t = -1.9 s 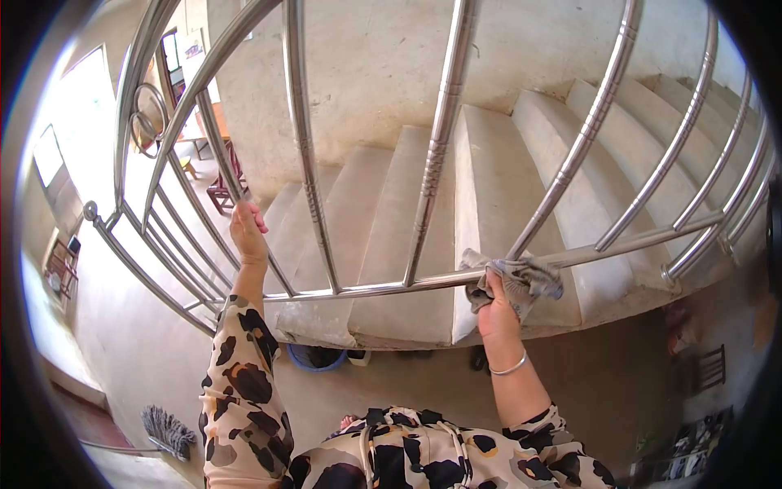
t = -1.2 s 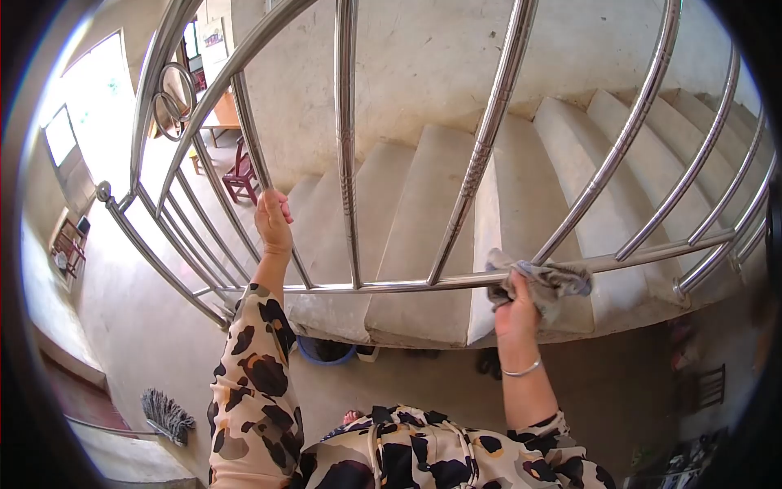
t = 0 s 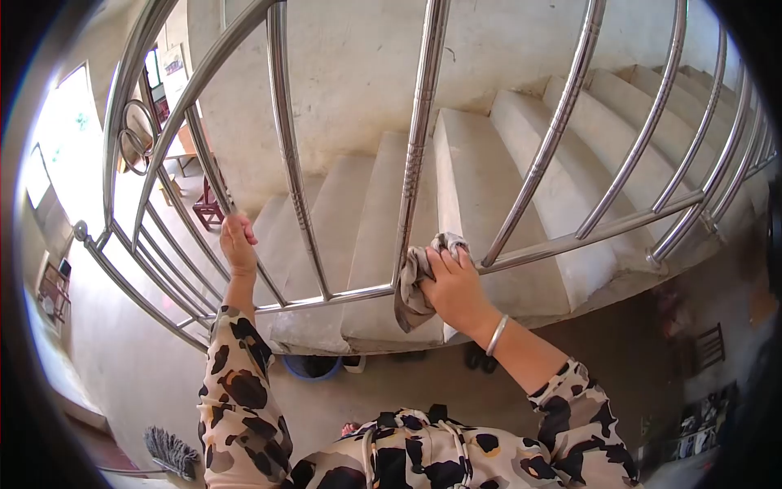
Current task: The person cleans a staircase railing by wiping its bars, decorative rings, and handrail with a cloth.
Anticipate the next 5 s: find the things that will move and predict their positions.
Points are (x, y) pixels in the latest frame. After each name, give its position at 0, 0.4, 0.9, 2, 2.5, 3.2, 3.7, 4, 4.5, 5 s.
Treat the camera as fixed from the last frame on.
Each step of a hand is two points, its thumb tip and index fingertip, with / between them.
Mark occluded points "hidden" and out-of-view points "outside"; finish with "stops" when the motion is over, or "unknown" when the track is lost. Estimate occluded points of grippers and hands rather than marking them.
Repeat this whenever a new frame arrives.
gray cleaning cloth: (422, 278) (558, 255) (502, 268) (374, 313) (330, 315) (344, 328) (344, 286) (358, 306) (324, 316) (362, 291)
left hand: (229, 215)/(246, 223) (226, 211)/(243, 220) (226, 210)/(243, 219) (239, 208)/(256, 219) (248, 209)/(261, 220) (244, 210)/(259, 219) (240, 209)/(258, 218) (262, 210)/(279, 218) (273, 214)/(287, 220) (242, 381)/(244, 386)
right hand: (431, 285)/(430, 281) (543, 267)/(556, 242) (498, 293)/(502, 270) (389, 309)/(394, 296) (351, 296)/(350, 293) (350, 322)/(348, 313) (355, 294)/(356, 286) (373, 314)/(367, 304) (328, 307)/(327, 304) (370, 293)/(369, 282)

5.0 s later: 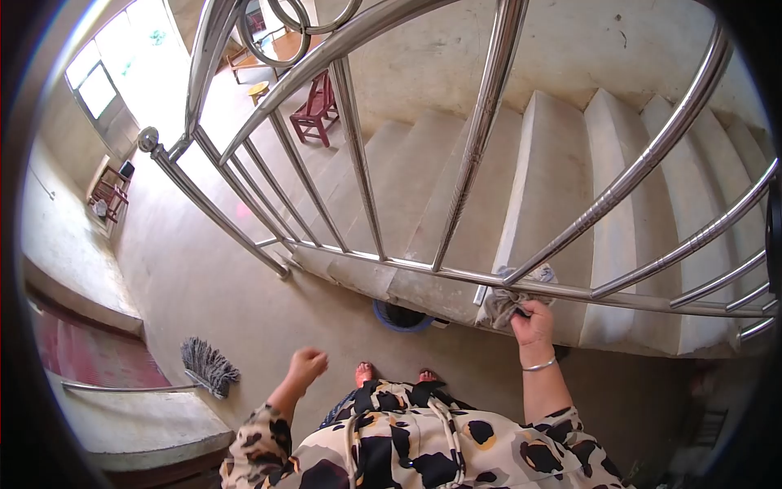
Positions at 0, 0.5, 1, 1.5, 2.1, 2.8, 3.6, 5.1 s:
gray cleaning cloth: (513, 296) (429, 307) (437, 292) (446, 303) (423, 61) (344, 240) (328, 265) (489, 288)
left hand: (325, 356)/(326, 360) (307, 354)/(309, 356) (302, 385)/(304, 388) (305, 389)/(307, 392) (301, 392)/(302, 394) (298, 391)/(300, 394) (292, 407)/(294, 409) (311, 386)/(309, 388)
right hand: (522, 301)/(524, 287) (440, 299)/(438, 291) (437, 296)/(442, 295) (463, 301)/(460, 297) (441, 146)/(457, 96) (371, 236)/(362, 208) (343, 255)/(337, 243) (498, 298)/(498, 280)

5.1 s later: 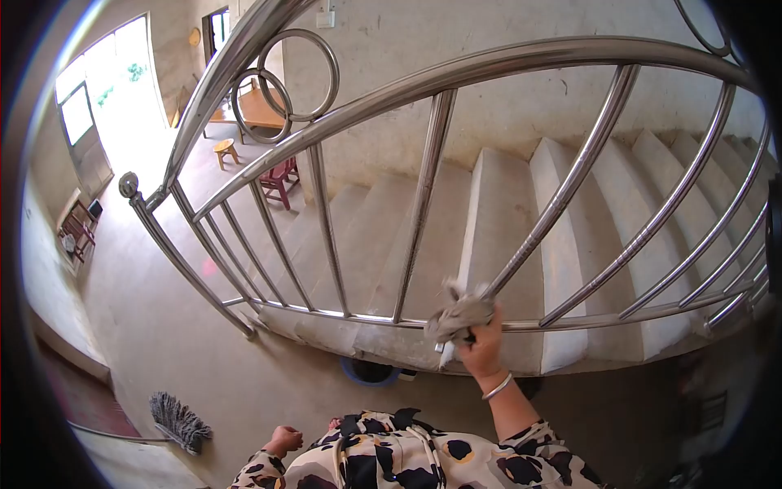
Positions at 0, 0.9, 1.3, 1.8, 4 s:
gray cleaning cloth: (459, 318) (457, 320) (670, 254) (606, 262) (681, 271)
left hand: (303, 433)/(301, 436) (301, 440)/(300, 442) (314, 423)/(313, 423) (309, 435)/(307, 435) unknown
right hand: (467, 324)/(465, 311) (466, 326)/(467, 312) (680, 268)/(693, 250) (607, 265)/(618, 253) (697, 266)/(705, 256)

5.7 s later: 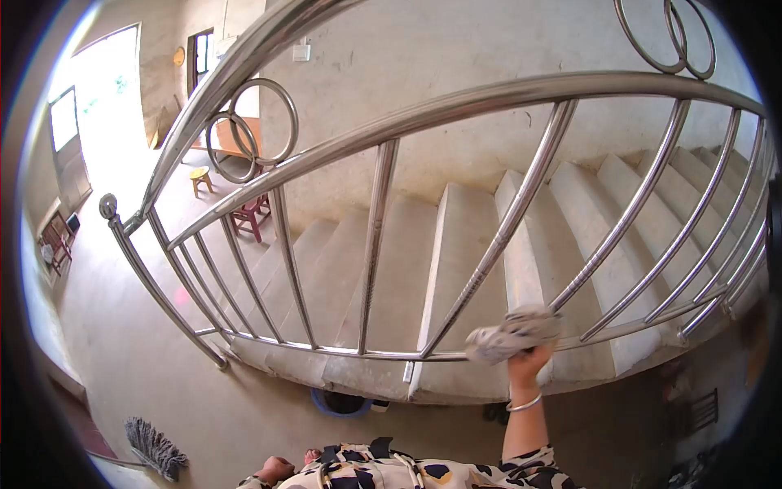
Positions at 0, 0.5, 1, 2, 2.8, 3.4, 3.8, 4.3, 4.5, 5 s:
gray cleaning cloth: (513, 335) (589, 266) (500, 354) (451, 345) (441, 342) (395, 231) (355, 336) (363, 302) (366, 245) (352, 373)
left hand: (292, 468)/(289, 468) (300, 455)/(298, 455) (294, 461)/(292, 462) (292, 460)/(291, 462) (290, 469)/(289, 470) (286, 464)/(285, 466) (278, 488)/outside (282, 471)/(282, 473) (281, 471)/(282, 474) (281, 484)/(282, 486)
right hand: (519, 326)/(531, 314) (601, 261)/(613, 243) (517, 361)/(518, 347) (448, 343)/(449, 334) (426, 340)/(429, 322) (397, 239)/(385, 208) (372, 319)/(352, 313) (376, 287)/(370, 272) (361, 250)/(369, 230) (370, 370)/(363, 362)

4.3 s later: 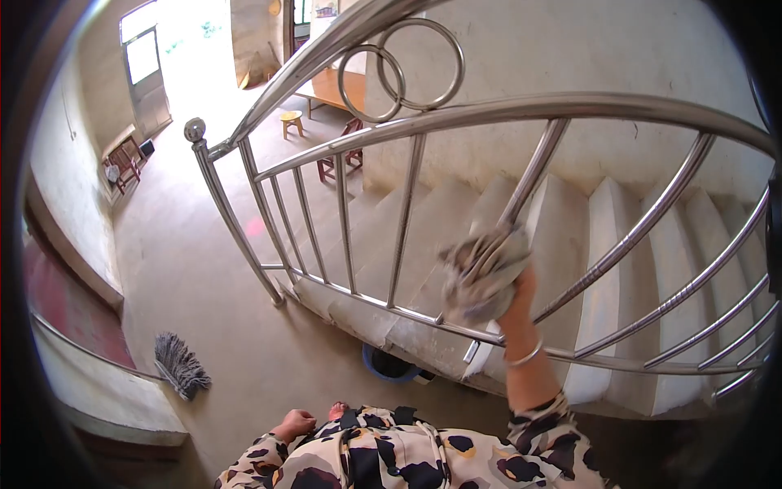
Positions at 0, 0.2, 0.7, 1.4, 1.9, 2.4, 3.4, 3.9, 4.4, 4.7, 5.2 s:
gray cleaning cloth: (484, 273) (505, 216) (427, 341) (377, 246) (381, 278) (387, 257) (588, 144) (633, 156) (769, 210) (706, 220) (665, 203)
left hand: (314, 421)/(312, 423) (313, 421)/(312, 423) (307, 433)/(306, 434) (299, 437)/(298, 438) (303, 427)/(303, 429) (300, 430)/(300, 433) (313, 413)/(312, 416) (319, 410)/(314, 412) (324, 409)/(320, 411) stops
right hand: (501, 261)/(498, 244) (500, 219)/(511, 201) (446, 342)/(441, 332) (391, 256)/(385, 240) (393, 280)/(390, 265) (400, 258)/(393, 239) (598, 144)/(608, 124) (635, 153)/(656, 115) unknown

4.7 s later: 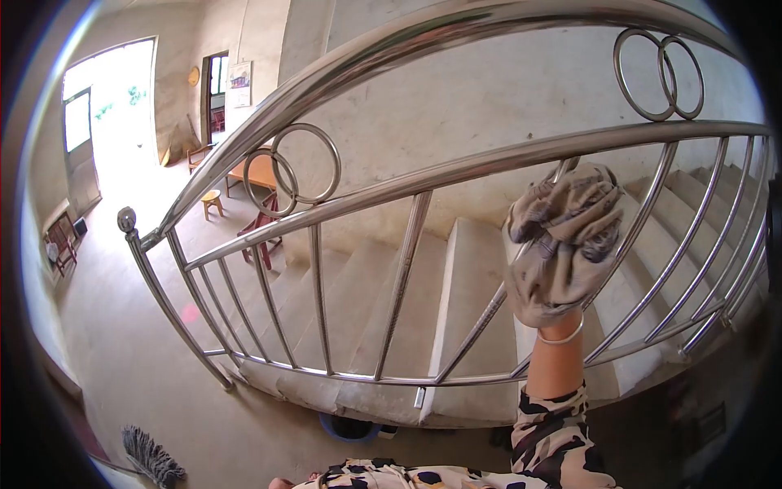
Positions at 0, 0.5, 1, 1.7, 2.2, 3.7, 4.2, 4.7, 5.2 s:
gray cleaning cloth: (563, 242) (520, 241) (415, 251) (355, 296) (329, 297) (208, 292) (211, 270) (192, 288) (177, 283)
left hand: (299, 481)/(296, 483) (303, 477)/(299, 478) outside outside outside outside outside outside (185, 445)/(189, 447)
right hand: (577, 222)/(585, 177) (560, 256)/(529, 206) (446, 229)/(422, 196) (362, 271)/(353, 261) (342, 262)/(318, 260) (206, 266)/(208, 261) (217, 248)/(225, 245) (193, 269)/(197, 262) (182, 273)/(185, 269)

